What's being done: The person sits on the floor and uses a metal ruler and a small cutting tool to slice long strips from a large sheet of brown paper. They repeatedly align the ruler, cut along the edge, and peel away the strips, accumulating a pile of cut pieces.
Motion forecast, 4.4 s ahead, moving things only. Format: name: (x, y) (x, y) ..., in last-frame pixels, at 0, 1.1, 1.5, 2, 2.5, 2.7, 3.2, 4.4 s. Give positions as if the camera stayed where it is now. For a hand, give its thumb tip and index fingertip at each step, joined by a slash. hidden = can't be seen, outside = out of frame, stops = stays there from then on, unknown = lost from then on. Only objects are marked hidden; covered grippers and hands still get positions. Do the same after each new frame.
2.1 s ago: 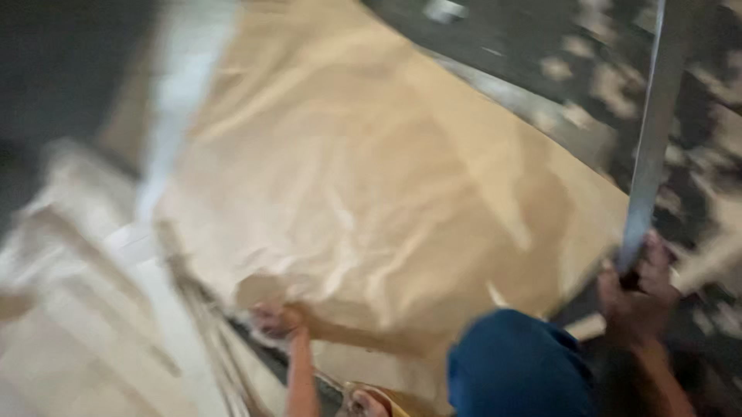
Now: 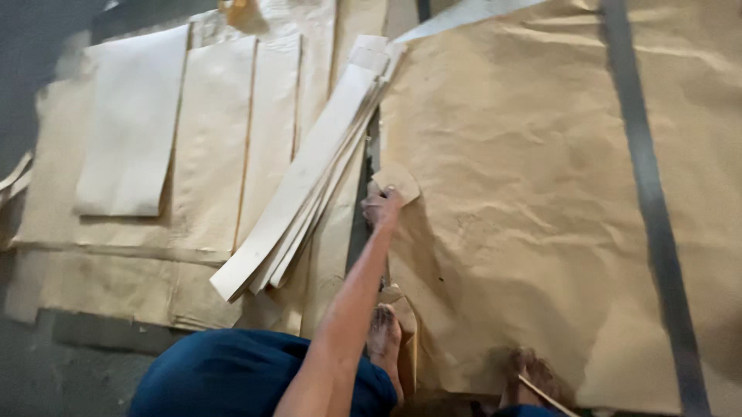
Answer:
stack of large brown paper sheets: (545, 197) (518, 160) (532, 205) stops
small squarish cardboard piece: (397, 183) (370, 156) (414, 174) (500, 206) (463, 173) (407, 146) (390, 181) outside
left hand: (388, 185)/(369, 197) (373, 146)/(363, 149) (413, 184)/(407, 190) (486, 210)/(491, 211) (454, 169)/(452, 180) (396, 156)/(404, 153) (381, 184)/(383, 185) (598, 366)/(599, 382)
right hand: (694, 273)/(720, 278) (726, 208)/outside (706, 264)/(727, 263) outside (486, 327)/(477, 300) (486, 223)/(497, 193) (493, 391)/(465, 389) outside

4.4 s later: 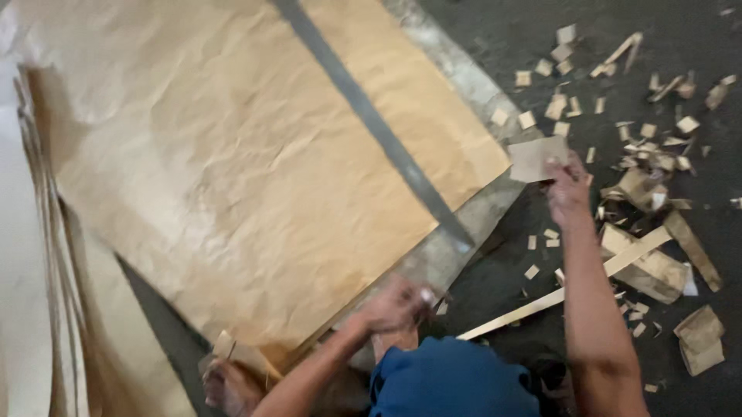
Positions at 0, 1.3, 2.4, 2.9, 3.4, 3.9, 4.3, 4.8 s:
long metal ruler: (357, 98) (337, 88) (590, 156) stops
stack of large brown paper sheets: (267, 139) (267, 139) (283, 148) (287, 157) (303, 184) (303, 170) (295, 177) (255, 137)
small squarish cardboard piece: (538, 159) (506, 101) stops
left hand: (427, 290)/(436, 299) (393, 271)/(367, 232) (377, 257)/(375, 229) (366, 267)/(360, 240) (306, 315)/(305, 287) (218, 276)/(210, 272) (216, 263)/(198, 244) (252, 218)/(234, 150)
right hand: (548, 155)/(552, 145) (405, 198)/(428, 186) (406, 238)/(400, 212) (433, 259)/(425, 227) (434, 223)/(413, 211) (374, 185)/(346, 145) (366, 204)/(327, 179) (323, 170)/(272, 132)

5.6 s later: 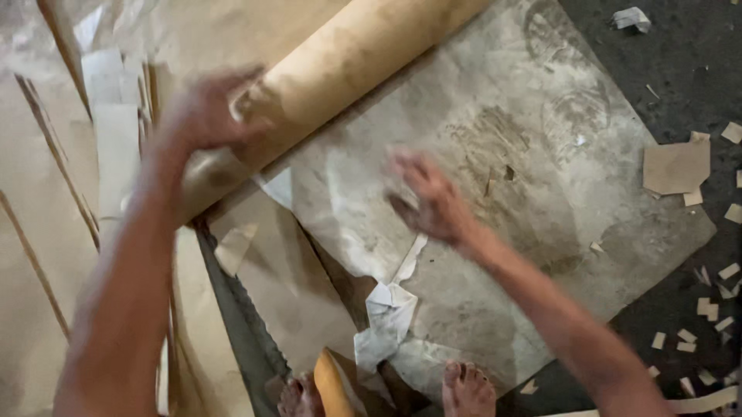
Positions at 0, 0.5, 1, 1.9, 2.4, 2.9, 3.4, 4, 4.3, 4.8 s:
long metal ruler: outside outside outside outside (739, 250) (648, 194) (576, 150) (528, 172) (535, 124) outside
stack of large brown paper sheets: (307, 70) (275, 38) (359, 105) (353, 156) (360, 144) stops
curled orange-brown paper scrap: (334, 386) (334, 386) (334, 386) (334, 386) (334, 386) (334, 386) outside outside (353, 408) hidden
left hand: (276, 144)/(258, 67) (263, 122)/(229, 45) (320, 204)/(280, 123) (372, 274)/(380, 218) (378, 227)/(385, 189) (385, 305)/(395, 254) outside outside (422, 235)/(443, 173) outside/(482, 387)
right hand: (389, 189)/(388, 161) (408, 274)/(406, 264) (514, 245)/(478, 240) (608, 288)/(615, 286) (662, 261)/(698, 265) (653, 270)/(680, 276) (565, 170)/(585, 170) (523, 200)/(542, 184) (518, 211)/(532, 183) (507, 214)/(516, 185)

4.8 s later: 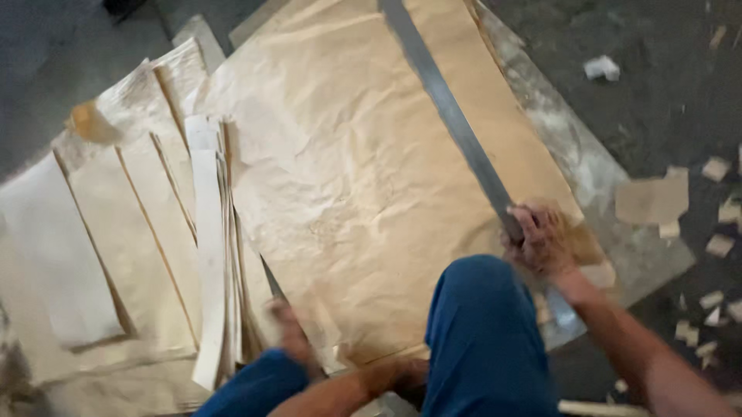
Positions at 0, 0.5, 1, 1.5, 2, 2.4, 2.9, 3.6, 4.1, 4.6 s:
long metal ruler: (450, 114) (453, 122) (446, 100) (441, 86) (464, 86) (458, 89) (459, 95) (446, 60) (439, 48) (441, 47)
left hand: outside/(470, 380) (489, 146)/(482, 104) (421, 79)/(434, 22) (420, 79)/(426, 42) (432, 46)/(441, 7) (428, 57)/(432, 16) (428, 66)/(435, 24) (441, 49)/outside (436, 47)/outside (439, 37)/outside
right hand: (505, 235)/(511, 211) (534, 223)/(537, 218) (539, 240)/(556, 222) (538, 297)/(552, 272) (551, 283)/(573, 269) (529, 264)/(555, 240) (538, 276)/(557, 258) outside outside outside

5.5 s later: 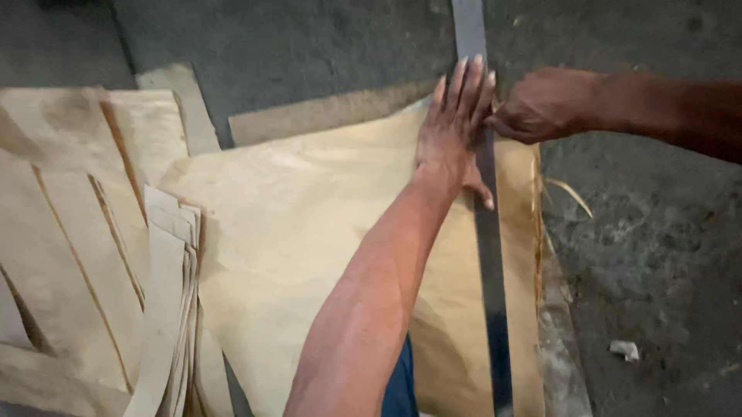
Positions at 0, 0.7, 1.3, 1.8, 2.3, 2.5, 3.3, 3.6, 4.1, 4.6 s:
left hand: (484, 198)/(482, 77) (485, 124)/(494, 63) (482, 198)/(486, 65) (480, 185)/(489, 61) (479, 196)/(482, 77) (486, 156)/(499, 54) (495, 148)/(489, 89) (477, 145)/(482, 87) (481, 173)/(482, 86) (496, 212)/(490, 97)
right hand: (499, 139)/(514, 133) (533, 129)/(533, 139) (518, 140)/(507, 115) (506, 118)/(524, 75) (511, 149)/(513, 136) (512, 160)/(512, 147) (515, 182)/(515, 148) (501, 144)/(516, 118) (515, 144)/(512, 126) (520, 168)/(527, 148)

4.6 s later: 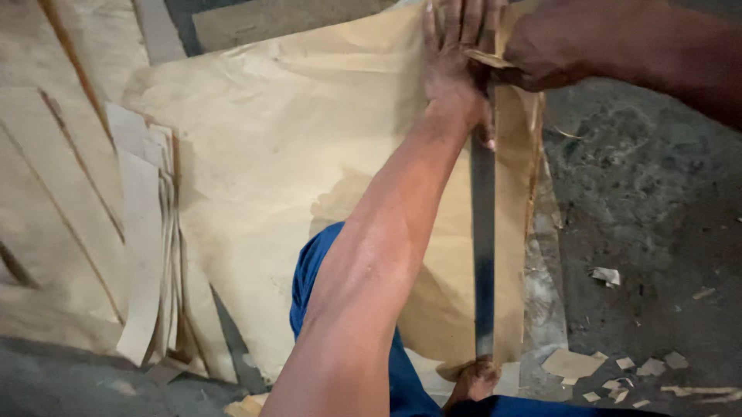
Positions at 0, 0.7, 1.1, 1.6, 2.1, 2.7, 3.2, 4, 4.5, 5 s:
long metal ruler: (483, 162) (487, 193) (488, 160) (481, 183) (481, 187) (482, 191) (480, 189) (480, 195) (483, 198) (482, 184)
left hand: (492, 137)/outside (490, 121)/outside (482, 83)/outside (482, 75)/outside (482, 82)/outside (478, 85)/outside (480, 102)/outside (468, 106)/outside (480, 80)/outside (484, 56)/outside
right hand: (521, 87)/(530, 66) (463, 168)/(466, 141) (553, 80)/(570, 47) (504, 102)/(523, 66) (517, 107)/(514, 83) (516, 87)/(520, 58) (517, 96)/(537, 56) (517, 94)/(529, 70) (509, 93)/(525, 57) (513, 77)/(526, 60)

